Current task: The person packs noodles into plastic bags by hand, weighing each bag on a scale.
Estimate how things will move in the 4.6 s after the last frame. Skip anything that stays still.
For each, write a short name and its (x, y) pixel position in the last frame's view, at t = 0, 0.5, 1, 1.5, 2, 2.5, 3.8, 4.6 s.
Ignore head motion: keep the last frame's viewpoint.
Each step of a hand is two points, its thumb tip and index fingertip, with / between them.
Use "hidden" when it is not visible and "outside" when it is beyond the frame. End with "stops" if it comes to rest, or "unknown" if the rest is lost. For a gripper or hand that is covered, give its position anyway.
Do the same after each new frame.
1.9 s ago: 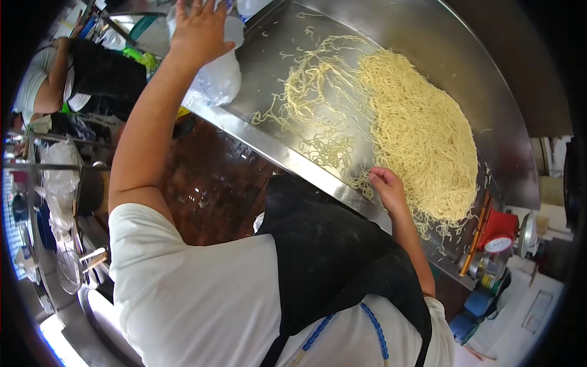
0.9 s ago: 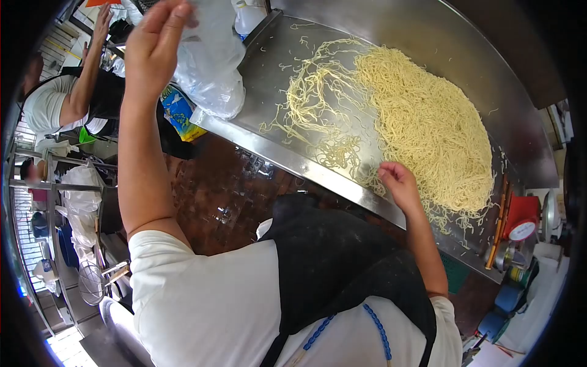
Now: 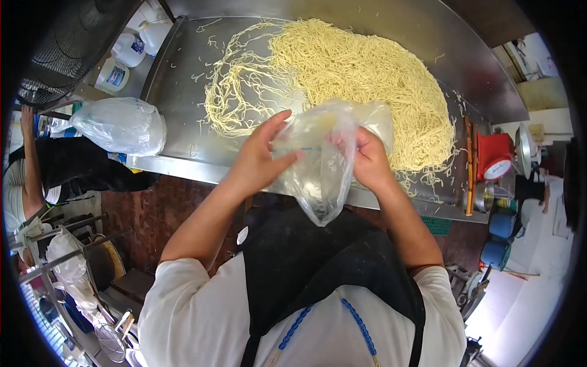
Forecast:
clear plastic bag: (326, 156) (257, 192) (266, 206) (265, 197) (259, 201) (273, 74) (336, 126) (332, 161)
bunch of yellow noodles: hidden (322, 55) (311, 49) (460, 17) (490, 42) (392, 119) (341, 129) (348, 106)
left hand: (295, 151)/(289, 118) (218, 141)/(221, 147) (230, 163)/(229, 169) (218, 137)/(218, 141) (224, 141)/(225, 143) outside/(222, 6) (338, 59)/(343, 52) (368, 135)/(357, 107)
right hand: (335, 140)/(332, 144) (336, 90)/(332, 62) (323, 61)/(327, 49) unknown

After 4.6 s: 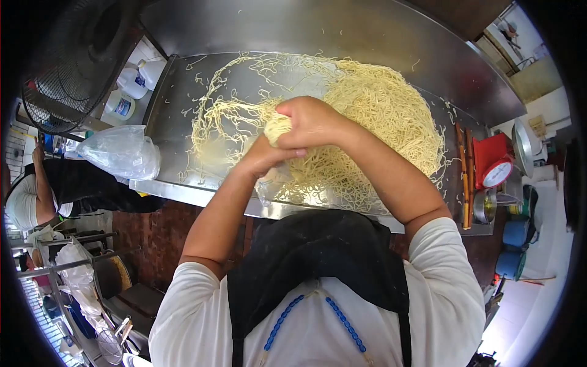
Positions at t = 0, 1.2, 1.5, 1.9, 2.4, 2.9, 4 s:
clear plastic bag: (273, 182) (293, 153) (272, 132) (238, 138) (276, 156) (265, 171) (269, 174)
bunch of yellow noodles: (278, 130) (237, 72) (241, 31) (195, 26) (295, 117) (280, 140) (279, 130)
left hand: (305, 155)/(299, 129) (222, 53)/(228, 27) (203, 3)/outside unknown
right hand: (283, 142)/(284, 131) (425, 134)/(427, 121) (422, 137)/(420, 114) (292, 138)/(294, 110) (293, 115)/(289, 91) (259, 160)/(254, 155) (314, 149)/(318, 138)

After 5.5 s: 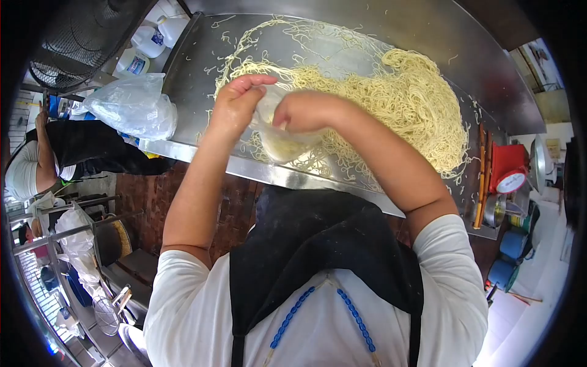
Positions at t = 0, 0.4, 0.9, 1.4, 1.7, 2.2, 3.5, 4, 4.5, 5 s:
clear plastic bag: (284, 136) (292, 128) (302, 135) (286, 133) (285, 134) (305, 161) (551, 197) (548, 169) (543, 168) (543, 168)
bunch of yellow noodles: (286, 145) (290, 135) (301, 138) (284, 131) (283, 132) (322, 170) (543, 200) (543, 171) stops
left hand: (268, 91)/(277, 80) (273, 85)/(283, 82) (284, 136)/(269, 137) (257, 134)/(268, 115) (253, 114)/(262, 111) (253, 152)/(261, 143) unknown
right hand: (291, 128)/(279, 121) (323, 142)/(328, 137) (357, 133)/(356, 129) (289, 135)/(294, 126) (278, 117)/(280, 86) (355, 173)/(343, 163) unknown

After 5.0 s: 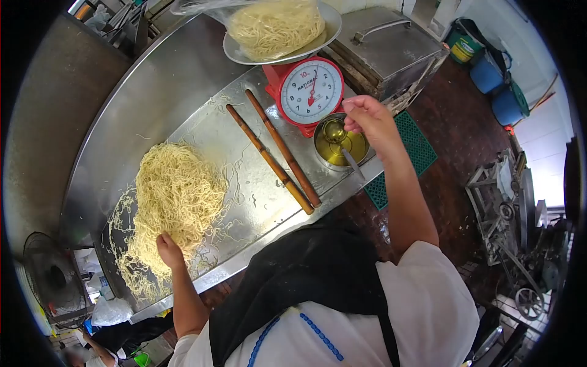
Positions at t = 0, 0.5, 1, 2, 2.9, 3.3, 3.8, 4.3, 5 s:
clear plastic bag: (271, 26) (271, 26) (271, 26) (170, 48) (219, 215) (229, 209) (226, 223) (239, 219) (227, 222)
bunch of yellow noodles: (275, 29) (275, 29) (275, 29) (195, 64) (231, 225) (251, 225) hidden hidden (235, 213)
left hand: (164, 232)/(169, 239) (162, 234)/(155, 228) (180, 233)/(176, 235) (183, 235)/(162, 216) (205, 231)/(181, 216) (220, 216)/(216, 217) (219, 226)/(206, 210) (231, 220)/(216, 203) (216, 234)/(214, 234)
right hand: (349, 106)/(345, 106) (336, 120)/(335, 117) (368, 107)/(363, 104) outside (220, 212)/(219, 206) (215, 203)/(221, 200) (192, 194)/(196, 204) (216, 217)/(221, 209) (222, 245)/(232, 246)

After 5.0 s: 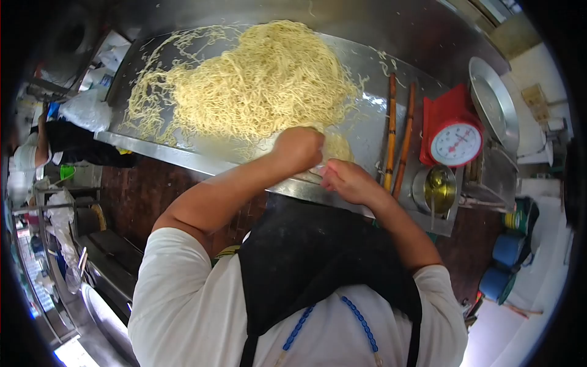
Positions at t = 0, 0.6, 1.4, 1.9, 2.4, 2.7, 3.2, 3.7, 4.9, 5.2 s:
clear plastic bag: (332, 151) (311, 166) (317, 147) (306, 162) (324, 174) (292, 239) outside outside hidden hidden
bunch of yellow noodles: (335, 150) (312, 168) (315, 148) (321, 161) (328, 176) (300, 224) (215, 363) hidden hidden hidden
left hand: (319, 151)/(315, 149) (309, 146)/(309, 141) (292, 155)/(292, 150) (311, 144)/(309, 151) (322, 160)/(319, 155) (278, 227)/(271, 228) outside (152, 303)/(145, 296) (97, 148)/(100, 141) (96, 150)/(99, 145)
right hand: (323, 168)/(324, 176) (318, 141)/(314, 137) (303, 158)/(301, 140) (312, 151)/(311, 141) (324, 160)/(325, 161) (293, 184)/(294, 186) (227, 289)/(227, 284) (197, 274)/(198, 268) (77, 106)/(76, 97) (67, 103)/(70, 97)

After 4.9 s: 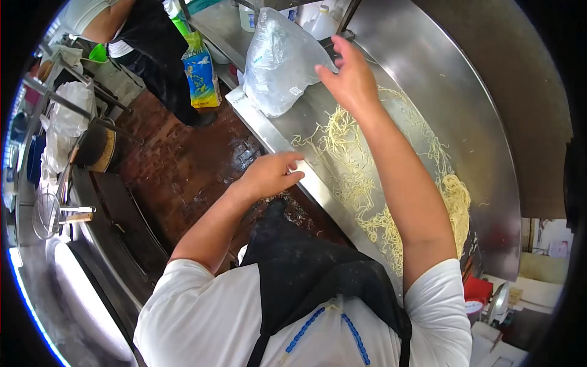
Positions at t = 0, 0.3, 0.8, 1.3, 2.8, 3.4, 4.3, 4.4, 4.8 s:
clear plastic bag: hidden (288, 32) (390, 106) (349, 173) (355, 178) (358, 168) (457, 113) (463, 121) (502, 179)
bunch of yellow noodles: hidden hidden hidden (442, 213) (462, 205) (519, 221) (448, 220) (470, 219) (461, 187)
left hand: (300, 179)/(300, 162) (273, 161)/(272, 149) (364, 50)/(344, 5) (352, 119)/(349, 120) (363, 143)/(358, 143) (366, 119)/(361, 120) (442, 87)/(446, 91) (451, 98)/(453, 102) (491, 158)/(490, 155)
right hand: (320, 68)/(331, 50) (309, 33)/(316, 30) (485, 90)/(467, 79) (420, 219)/(434, 204) (464, 202)/(470, 196) unknown

